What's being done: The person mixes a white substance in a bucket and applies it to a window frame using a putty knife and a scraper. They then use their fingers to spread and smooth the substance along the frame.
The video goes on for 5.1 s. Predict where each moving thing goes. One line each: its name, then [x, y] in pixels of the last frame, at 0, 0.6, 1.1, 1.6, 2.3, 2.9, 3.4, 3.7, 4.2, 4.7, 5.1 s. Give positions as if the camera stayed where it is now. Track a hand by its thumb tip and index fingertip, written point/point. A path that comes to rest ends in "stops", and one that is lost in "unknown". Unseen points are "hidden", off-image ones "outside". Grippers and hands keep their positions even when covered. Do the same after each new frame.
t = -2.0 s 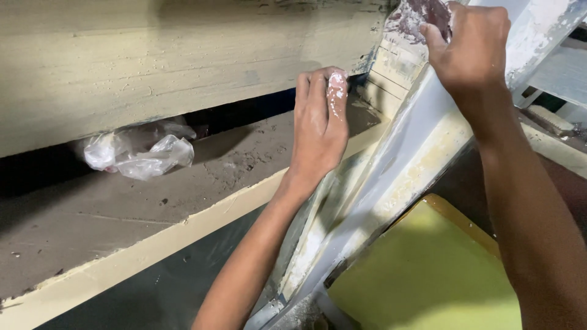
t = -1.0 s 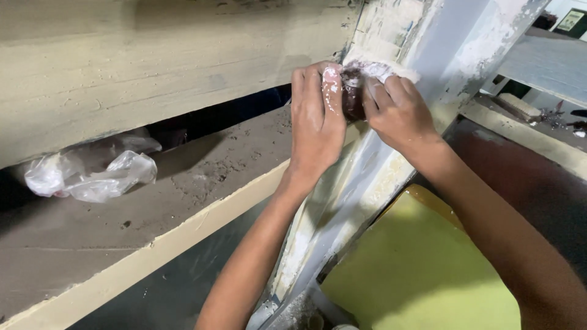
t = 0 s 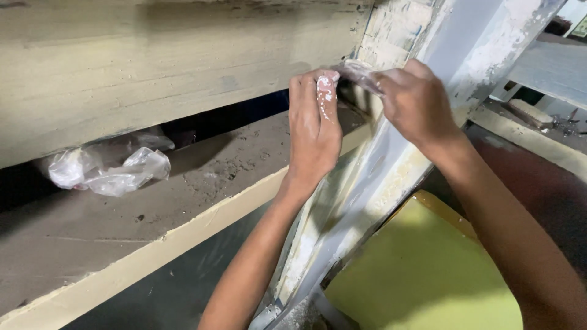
maroon flat scraper: [363, 79] [403, 22] [408, 38] [388, 57] [376, 93] [373, 92] [372, 83] [361, 101] [368, 88] [396, 54] [387, 38]
left hand: [326, 83]/[331, 76] [329, 82]/[330, 75] [339, 76]/[338, 74] [335, 80]/[336, 75] [327, 80]/[328, 76] [331, 82]/[330, 76] [332, 81]/[332, 78] [327, 80]/[328, 78] [323, 80]/[326, 76] [323, 80]/[324, 77] [319, 82]/[321, 79]
right hand: [382, 85]/[385, 84] [416, 36]/[427, 12] [415, 51]/[425, 57] [404, 71]/[401, 75] [387, 108]/[381, 96] [385, 115]/[383, 110] [376, 100]/[377, 91] [378, 115]/[373, 104] [380, 105]/[374, 88] [408, 62]/[405, 67] [390, 49]/[393, 42]

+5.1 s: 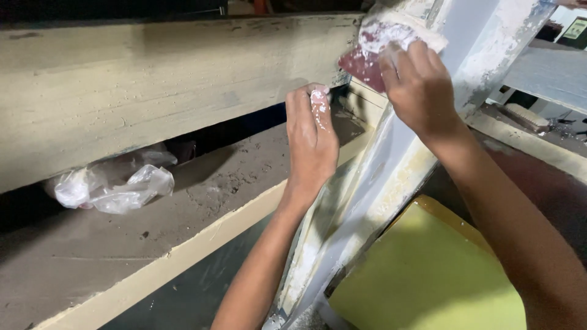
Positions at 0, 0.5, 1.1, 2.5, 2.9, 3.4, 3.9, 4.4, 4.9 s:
maroon flat scraper: [383, 50] [375, 75] outside [383, 58] [366, 92] [395, 24] [366, 87] [371, 89] [394, 52]
left hand: [320, 96]/[321, 93] [322, 95]/[325, 92] [332, 88]/[335, 88] [330, 87]/[333, 83] [322, 90]/[327, 86] [319, 92]/[326, 92] [317, 90]/[324, 86] [314, 91]/[323, 88] [312, 90]/[322, 90]
right hand: [387, 61]/[390, 54] [382, 87]/[386, 81] [423, 9]/outside [381, 78]/[387, 72] [382, 105]/[373, 94] [414, 32]/[411, 29] [382, 103]/[373, 87] [379, 102]/[384, 100] [399, 70]/[408, 67]

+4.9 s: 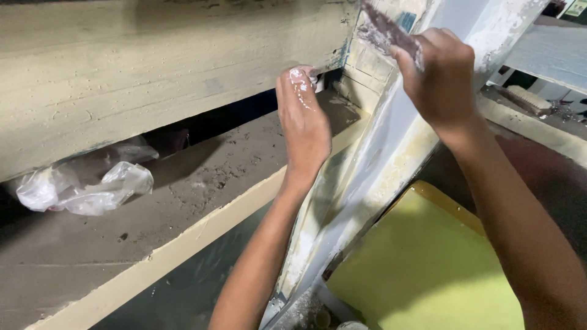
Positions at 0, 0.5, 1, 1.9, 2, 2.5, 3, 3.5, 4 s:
maroon flat scraper: [390, 33] [368, 83] [364, 69] [382, 64] [385, 60] [398, 50] [369, 72] [390, 44] [358, 95]
left hand: [298, 77]/[310, 77] [289, 77]/[304, 72] [284, 77]/[300, 72] [288, 79]/[301, 76] [296, 77]/[310, 79] [320, 75]/[323, 79] [319, 71]/[323, 78] [320, 73]/[320, 75] [293, 75]/[300, 73]
right hand: [396, 53]/[406, 49] [380, 111]/[374, 97] [380, 86]/[385, 79] [388, 74]/[410, 74] [393, 72]/[415, 72] [402, 62]/[422, 67] [373, 87]/[381, 77] [398, 57]/[406, 57] [373, 117]/[368, 115]

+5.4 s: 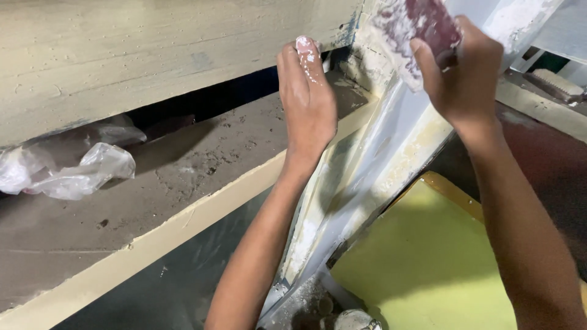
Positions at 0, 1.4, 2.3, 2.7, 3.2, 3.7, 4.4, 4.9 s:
maroon flat scraper: [415, 35] [406, 24] [416, 22] [398, 43] [378, 85] [405, 51] [401, 34] [388, 74]
left hand: [307, 46]/[314, 53] [302, 45]/[312, 55] [293, 48]/[306, 55] [294, 45]/[306, 55] [284, 44]/[302, 52] [287, 46]/[302, 53] [289, 49]/[307, 59] [284, 51]/[304, 51]
right hand: [423, 46]/[433, 49] [419, 45]/[435, 46] [420, 45]/[435, 53] [410, 52]/[425, 57] [399, 93]/[394, 87] [415, 69]/[432, 69] [412, 55]/[425, 61] [400, 90]/[386, 84]

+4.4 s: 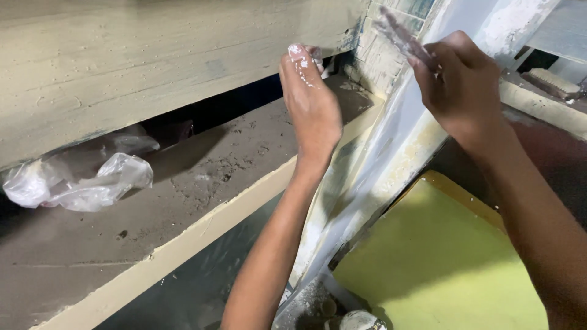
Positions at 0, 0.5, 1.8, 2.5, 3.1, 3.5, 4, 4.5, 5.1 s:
maroon flat scraper: [404, 40] [391, 78] [429, 75] [384, 67] [375, 81] [405, 49] [373, 71] [392, 77] [419, 94]
left hand: [300, 55]/[315, 65] [295, 57]/[312, 57] [296, 57]/[311, 65] [298, 57]/[312, 63] [297, 55]/[311, 58] [295, 55]/[309, 61] [297, 56]/[310, 54] [297, 55]/[308, 53] [300, 57]/[314, 60]
right hand: [415, 60]/[427, 66] [402, 94]/[389, 88] [434, 102]/[434, 94] [396, 83]/[405, 77] [399, 102]/[392, 91] [413, 66]/[418, 71] [394, 93]/[379, 77] [400, 97]/[393, 85] [429, 117]/[426, 110]

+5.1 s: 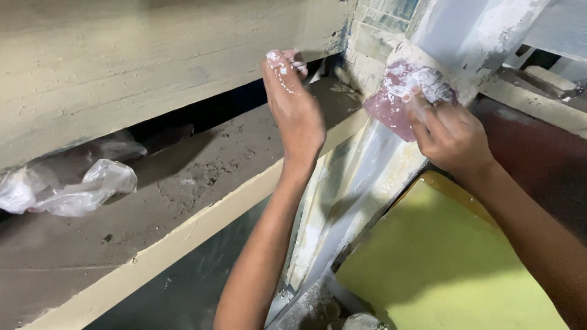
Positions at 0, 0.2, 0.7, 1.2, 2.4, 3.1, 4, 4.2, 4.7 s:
maroon flat scraper: [408, 93] [428, 106] [441, 23] [436, 21] [395, 56] [397, 33] [393, 46] [364, 70] [393, 35]
putty knife: [309, 73] [308, 73] [310, 75] [311, 74] [307, 74] [311, 76] [325, 70] stops
left hand: [280, 60]/[297, 63] [279, 59]/[297, 58] [279, 60]/[295, 63] [283, 59]/[298, 61] [276, 61]/[292, 60] [287, 61]/[303, 63] [308, 56]/[319, 73] [305, 55]/[316, 62] [309, 52]/[319, 72]
right hand: [419, 116]/[415, 109] [436, 130]/[430, 118] [458, 38]/[463, 61] [450, 31]/[458, 44] [404, 65]/[409, 78] [406, 50]/[420, 52] [399, 61]/[407, 65] [373, 81]/[383, 78] [401, 46]/[414, 47]

